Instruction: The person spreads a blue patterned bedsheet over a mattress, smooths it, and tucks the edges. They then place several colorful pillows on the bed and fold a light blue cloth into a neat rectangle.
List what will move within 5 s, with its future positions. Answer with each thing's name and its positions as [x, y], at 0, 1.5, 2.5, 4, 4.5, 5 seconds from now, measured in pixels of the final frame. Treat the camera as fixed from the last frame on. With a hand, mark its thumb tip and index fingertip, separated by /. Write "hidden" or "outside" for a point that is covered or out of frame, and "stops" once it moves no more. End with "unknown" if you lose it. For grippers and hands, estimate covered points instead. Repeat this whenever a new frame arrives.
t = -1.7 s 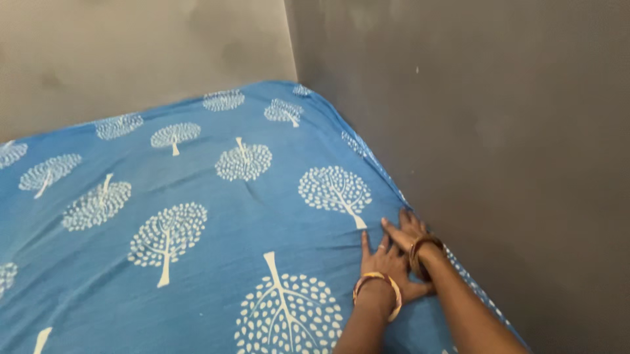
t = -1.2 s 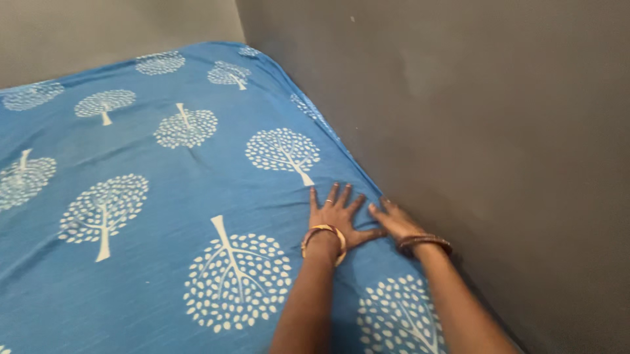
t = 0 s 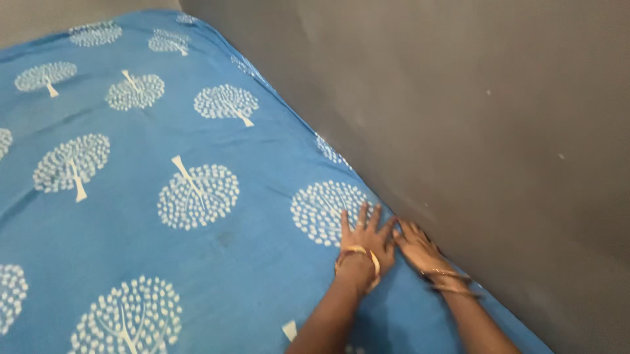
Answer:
left hand: [393, 241]/[394, 215] outside outside unknown
right hand: [396, 231]/[400, 214] [379, 285]/[404, 261] outside unknown

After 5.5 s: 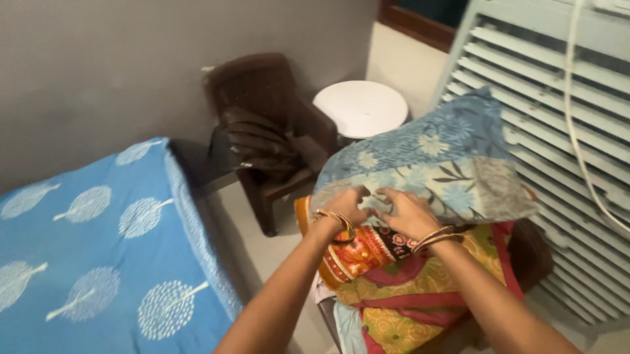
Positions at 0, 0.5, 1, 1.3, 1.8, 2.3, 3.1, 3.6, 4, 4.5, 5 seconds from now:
blue-grey floral pillow: [433, 172] [431, 159] [407, 159] [341, 142] [34, 228] [1, 251] [146, 276] [125, 286] stops
orange patterned pillow: [359, 251] [359, 251] [359, 251] [359, 251] [359, 251] [359, 251] [359, 251] [359, 251] [359, 251] [412, 170] [399, 178]
left hand: [374, 211]/[366, 195] [406, 215]/[398, 194] [371, 215]/[363, 189] [314, 232]/[289, 188] [170, 253]/[151, 228] [38, 239]/[41, 234] [101, 216]/[90, 205] [279, 242]/[282, 233] [354, 235]/[352, 226] [383, 233]/[378, 224] [345, 252]/[315, 222]
right hand: [378, 214]/[380, 191] [454, 198]/[474, 176] [450, 166]/[459, 166] [339, 146]/[347, 125] [62, 163]/[60, 121] outside [175, 253]/[187, 231] [273, 266]/[279, 254] [378, 245]/[381, 237] [425, 209]/[438, 212] [383, 181]/[394, 173]

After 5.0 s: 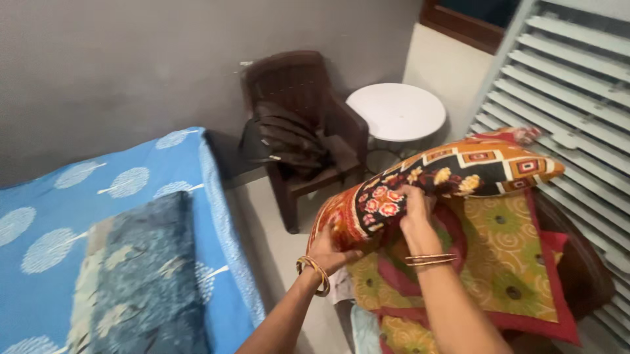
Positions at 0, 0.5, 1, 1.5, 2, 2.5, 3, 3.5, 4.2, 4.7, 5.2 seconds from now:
orange patterned pillow: [418, 187] [290, 149] [184, 134] [110, 217] stops
yellow and pink pillow: [458, 261] [458, 261] [458, 261] [458, 261] [458, 261] [422, 243] [423, 251] [420, 225] [313, 205] [230, 135] [135, 157]
left hand: [358, 256]/[330, 224] [243, 259]/[237, 239] [163, 186]/[162, 177] [237, 180]/[226, 166] [357, 232]/[354, 219] [401, 261]/[397, 242] [405, 265]/[397, 245] [378, 231]/[362, 198] [239, 187]/[238, 182] [120, 96]/[111, 105] [237, 193]/[233, 178]
right hand: [400, 190]/[412, 183] [284, 167]/[291, 149] [178, 162]/[187, 152] [227, 200]/[238, 190] [379, 243]/[383, 238] [483, 264]/[519, 246] [485, 279]/[509, 265] [447, 241]/[457, 218] [318, 156]/[317, 144] [214, 54]/[218, 19] [257, 207]/[261, 190]

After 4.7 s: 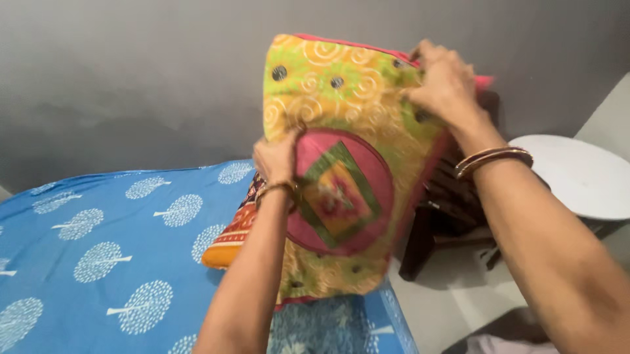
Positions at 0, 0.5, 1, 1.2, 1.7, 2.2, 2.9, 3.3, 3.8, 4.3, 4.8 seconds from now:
yellow and pink pillow: [349, 167] [270, 150] stops
yellow and pink pillow: outside outside outside outside outside [604, 335] outside outside outside outside hidden
light blue pillowcase: outside outside outside outside outside [523, 346] outside [527, 341] [357, 341] [135, 322] outside
left hand: [300, 128]/[283, 134] [342, 225]/[335, 209] [450, 312]/[441, 293] outside/[456, 341] outside [498, 301]/[497, 297] [569, 145]/[571, 143] [388, 172]/[382, 176] [255, 177]/[257, 180] [132, 228]/[116, 204] outside
right hand: [408, 96]/[417, 64] [382, 246]/[382, 228] outside/[491, 351] outside outside outside [596, 279]/[577, 279] [566, 275]/[572, 284] [501, 200]/[482, 193] [308, 132]/[315, 130] [108, 149]/[102, 145]

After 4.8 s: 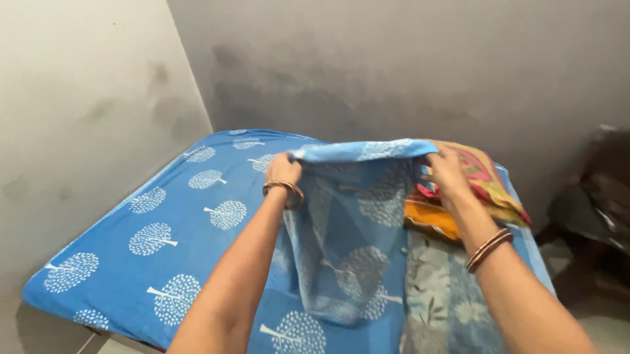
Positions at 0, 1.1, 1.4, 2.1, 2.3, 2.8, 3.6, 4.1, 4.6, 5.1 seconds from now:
light blue pillowcase: [349, 226] [303, 204] [280, 245] [273, 233] [271, 219] [268, 203] [272, 159] [290, 165] [293, 113] [308, 202]
left hand: [296, 160]/[294, 156] [268, 176]/[251, 170] [281, 236]/[276, 230] [277, 286]/[277, 268] [267, 265]/[271, 256] [272, 158]/[275, 152] [214, 121]/[212, 117] [220, 108]/[218, 111] [207, 68]/[207, 58] [241, 216]/[239, 210]
right hand: [426, 150]/[416, 145] [309, 151]/[321, 130] [320, 237]/[328, 231] [300, 261]/[298, 259] [298, 234]/[298, 231] [278, 181]/[295, 161] [335, 130]/[334, 122] [341, 108]/[342, 100] [365, 65]/[359, 46] [367, 205]/[368, 203]

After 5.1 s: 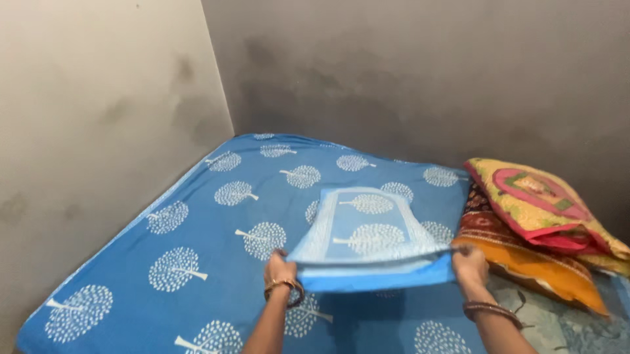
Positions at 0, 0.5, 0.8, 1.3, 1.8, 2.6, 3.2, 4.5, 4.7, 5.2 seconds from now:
blue-grey floral pillow: [556, 325] [556, 325] [556, 325] [556, 325] outside outside outside [529, 331] [516, 329] [539, 328]
light blue pillowcase: [369, 241] [368, 262] [377, 265] [377, 265] [377, 265] [377, 265] [377, 265] [377, 265] [377, 265] [381, 258]
left hand: [289, 265]/[283, 254] [312, 323]/[309, 313] [384, 301]/[377, 292] [495, 347]/[477, 331] outside/[477, 352] [581, 304]/[584, 324] [453, 299]/[437, 310] [417, 304]/[410, 303] [393, 295]/[394, 300] [357, 339]/[366, 316]
right hand: [456, 249]/[456, 245] [453, 333]/[454, 322] [472, 327]/[472, 325] outside outside outside outside [518, 333]/[521, 338] [526, 331]/[529, 329] [542, 345]/[550, 346]

